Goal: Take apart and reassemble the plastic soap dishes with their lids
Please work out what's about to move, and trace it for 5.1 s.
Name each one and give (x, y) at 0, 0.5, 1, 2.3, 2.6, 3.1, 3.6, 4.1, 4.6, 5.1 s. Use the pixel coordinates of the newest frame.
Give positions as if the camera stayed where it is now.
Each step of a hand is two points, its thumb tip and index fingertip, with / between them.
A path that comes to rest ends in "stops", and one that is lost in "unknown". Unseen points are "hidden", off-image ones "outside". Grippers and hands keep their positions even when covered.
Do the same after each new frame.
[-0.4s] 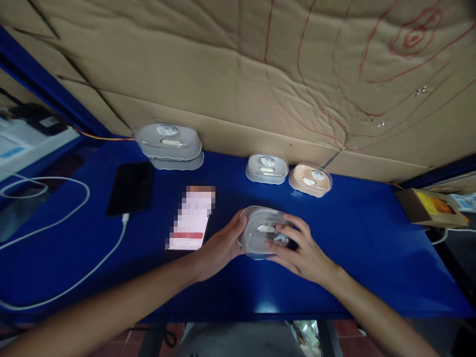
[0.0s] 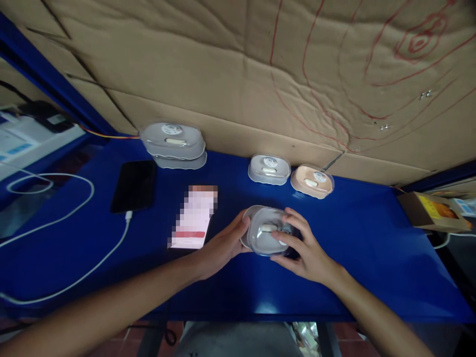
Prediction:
grey soap dish shell: (266, 231) (269, 232) (269, 233) (341, 192) (321, 185) stops
clear lid with sticker: (270, 231) (272, 229) (271, 229) (342, 189) (322, 182) stops
cream soap dish base: (266, 230) (270, 233) (268, 234) (341, 194) (320, 187) stops
grey soap dish shell: (269, 172) (269, 172) (269, 172) (267, 213) (267, 219) (269, 233) (265, 238) (267, 231) (269, 230) (282, 223)
clear lid with sticker: (270, 168) (270, 168) (270, 168) (268, 209) (269, 215) (270, 230) (285, 202) stops
cream soap dish base: (269, 173) (269, 173) (269, 173) (267, 214) (267, 220) (269, 233) (265, 238) (265, 232) (269, 237) (269, 244)
left hand: (249, 214)/(265, 211) (251, 211)/(263, 214) (261, 230)/(260, 206) (251, 219)/(259, 210) (252, 228)/(260, 215) (255, 253)/(267, 216) (248, 262)/(264, 210) (260, 257)/(263, 206) (261, 253)/(263, 208) (255, 253)/(260, 205)
right hand: (274, 256)/(271, 236) (277, 262)/(275, 220) (276, 266)/(276, 217) (344, 205)/(341, 189) (321, 201)/(322, 183) (280, 264)/(275, 223) (291, 220)/(292, 198) (277, 257)/(269, 234) (277, 255)/(270, 234) (293, 242)/(286, 230)

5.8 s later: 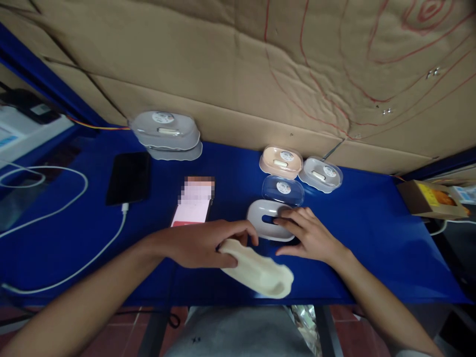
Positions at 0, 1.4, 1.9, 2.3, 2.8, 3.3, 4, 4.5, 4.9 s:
grey soap dish shell: (271, 220) (260, 208) (257, 216) (258, 209) (260, 210) (260, 211) (340, 211) (351, 186) (309, 175)
clear lid with sticker: (283, 190) (283, 190) (280, 194) (264, 206) (265, 208) (262, 207) (340, 207) (353, 182) (310, 171)
cream soap dish base: (257, 270) (261, 207) (258, 216) (260, 209) (261, 210) (261, 211) (339, 212) (350, 188) (308, 177)
peach soap dish shell: (280, 164) (280, 164) (280, 164) (280, 164) (280, 164) (280, 164) (283, 165) (265, 190) (269, 214)
clear lid with sticker: (281, 160) (281, 160) (281, 160) (281, 160) (281, 160) (281, 160) (285, 161) (268, 187) (271, 211)
cream soap dish base: (280, 165) (280, 165) (280, 165) (280, 165) (280, 165) (280, 165) (283, 166) (266, 190) (269, 214)
left hand: (236, 267)/(253, 250) (246, 195)/(257, 197) (245, 195)/(259, 202) (244, 194)/(261, 195) (245, 194)/(261, 195) (249, 198)/(261, 197) (278, 190)/(288, 167) (256, 207)/(266, 191) (253, 231)/(271, 206)
right hand: (276, 251)/(273, 224) (283, 224)/(281, 199) (292, 213)/(290, 190) (276, 231)/(278, 205) (276, 232)/(274, 209) (271, 234)/(270, 207) (340, 221)/(339, 204) (351, 192)/(351, 179) (308, 196)/(307, 173)

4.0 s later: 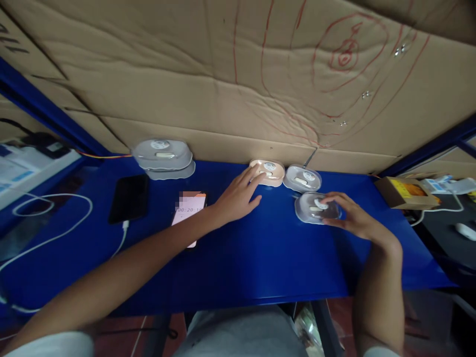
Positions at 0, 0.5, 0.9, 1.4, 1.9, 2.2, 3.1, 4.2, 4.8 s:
grey soap dish shell: (318, 209) (329, 187) (285, 180) (280, 176) stops
clear lid with sticker: (318, 206) (329, 184) (286, 177) (280, 173) stops
cream soap dish base: (317, 210) (328, 189) (284, 182) (279, 177) stops
peach soap dish shell: (268, 175) (254, 199) (256, 220) (253, 228) (252, 230) (259, 224) (243, 261) (247, 221) (241, 214)
clear lid with sticker: (269, 171) (255, 195) (257, 215) (259, 206) (263, 195) (263, 195) (263, 195) (263, 195) (261, 192)
cream soap dish base: (268, 176) (255, 199) (256, 220) (253, 228) (251, 232) (248, 246) (233, 221) (245, 218) (242, 213)
left hand: (263, 196)/(269, 176) (245, 213)/(253, 198) (243, 236)/(256, 210) (241, 248)/(248, 206) (248, 250)/(248, 207) (249, 259)/(249, 203) (239, 229)/(240, 201) (242, 225)/(246, 202) (231, 203)/(241, 198)
right hand: (322, 219)/(321, 204) (331, 193)/(330, 181) (290, 199)/(287, 179) (277, 221)/(271, 205) (265, 258)/(256, 230) (265, 248)/(262, 231) (262, 273)/(252, 253) (270, 234)/(250, 223) (268, 224)/(266, 199)

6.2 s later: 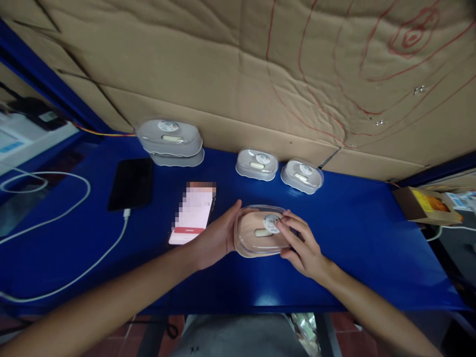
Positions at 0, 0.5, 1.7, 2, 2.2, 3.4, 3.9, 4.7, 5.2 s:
grey soap dish shell: (257, 167) (257, 167) (259, 184) (258, 208) (260, 216) (267, 228) (284, 213) (267, 228) (259, 224)
clear lid with sticker: (258, 163) (258, 163) (260, 179) (259, 204) (262, 211) (291, 195) stops
cream soap dish base: (257, 168) (257, 168) (259, 185) (258, 209) (260, 217) (261, 246) (259, 250) (264, 227) (260, 224)
peach soap dish shell: (260, 232) (257, 229) (342, 197) (334, 184) (322, 178) (313, 176) stops
clear lid with sticker: (263, 230) (259, 226) (344, 194) (336, 181) (323, 175) (314, 172) stops
cream soap dish base: (262, 233) (258, 228) (340, 199) (333, 186) (320, 179) (312, 177) stops
left hand: (245, 200)/(267, 212) (250, 202)/(265, 211) (254, 196)/(259, 181) (251, 219)/(255, 205) (250, 232)/(260, 213) (263, 254)/(259, 201) (243, 252)/(256, 223) (251, 208)/(267, 211) (252, 208)/(255, 210)
right hand: (283, 254)/(280, 225) (278, 249)/(272, 224) (344, 206)/(347, 194) (342, 194)/(342, 180) (330, 192)/(334, 176) (274, 252)/(271, 230) (284, 234)/(285, 218) (273, 248)/(259, 235) (292, 212)/(290, 193)

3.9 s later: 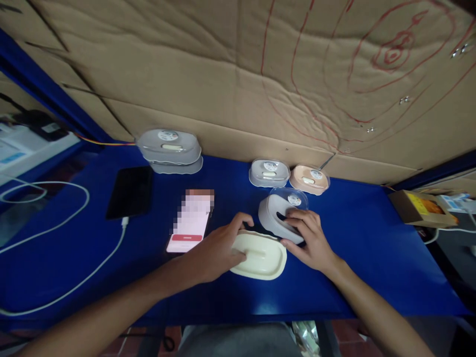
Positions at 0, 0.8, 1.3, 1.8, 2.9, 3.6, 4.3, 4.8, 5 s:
grey soap dish shell: (281, 218) (265, 233) (257, 230) (257, 228) (279, 216) (344, 194) (310, 184) stops
clear lid with sticker: (289, 199) (289, 199) (287, 203) (262, 226) (282, 212) (347, 191) (311, 180) stops
cream soap dish base: (257, 256) (262, 232) (258, 230) (258, 227) (279, 216) (344, 195) (309, 185) stops
grey soap dish shell: (269, 175) (269, 175) (269, 175) (269, 175) (269, 175) (248, 216) (262, 231) (260, 236) (264, 235)
clear lid with sticker: (269, 171) (269, 171) (269, 171) (269, 171) (269, 171) (251, 212) (263, 227) (282, 202) (289, 200)
cream soap dish base: (269, 176) (269, 176) (269, 176) (269, 176) (269, 176) (248, 216) (262, 231) (260, 236) (264, 236)
left hand: (241, 259)/(254, 229) (249, 214)/(264, 217) (250, 214)/(253, 216) (247, 212)/(258, 210) (258, 199)/(261, 175) (241, 228)/(244, 211) (250, 250)/(254, 203) (251, 260)/(254, 203) (260, 258)/(257, 205)
right hand: (282, 240)/(283, 223) (271, 254)/(257, 241) (290, 218)/(287, 198) (278, 248)/(270, 233) (289, 233)/(282, 216) (352, 204)/(345, 193) (274, 257)/(268, 224) (289, 223)/(285, 205) (274, 265)/(268, 235)

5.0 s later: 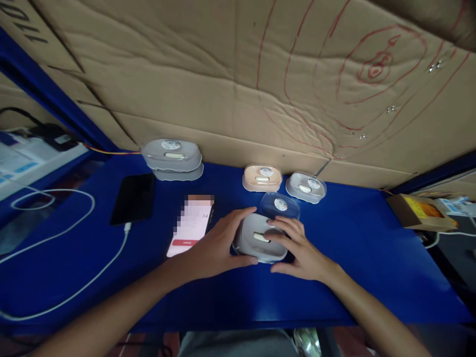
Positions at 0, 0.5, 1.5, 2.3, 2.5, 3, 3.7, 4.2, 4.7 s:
grey soap dish shell: (262, 239) (275, 226) (259, 237) (248, 228) (255, 236) (264, 241) (250, 227) (257, 239) (257, 237)
clear lid with sticker: (280, 206) (280, 206) (280, 206) (285, 208) (287, 207) (287, 207) (288, 205) (261, 235) (259, 233)
cream soap dish base: (261, 240) (248, 267) (256, 228) (248, 224) (255, 220) (261, 226) (251, 227) (258, 238) (257, 237)
left hand: (257, 262)/(255, 209) (242, 261)/(250, 216) (248, 223)/(262, 219) (233, 205)/(243, 206) (240, 215)/(251, 209) (258, 259)/(261, 227) (235, 208)/(246, 215) (242, 216)/(258, 225) (239, 214)/(254, 223)
right hand: (272, 270)/(266, 239) (280, 250)/(279, 233) (271, 255)/(265, 235) (285, 229)/(285, 206) (279, 243)/(282, 211) (286, 239)/(285, 212) (295, 221)/(294, 200) (273, 262)/(266, 229) (273, 260)/(268, 228)

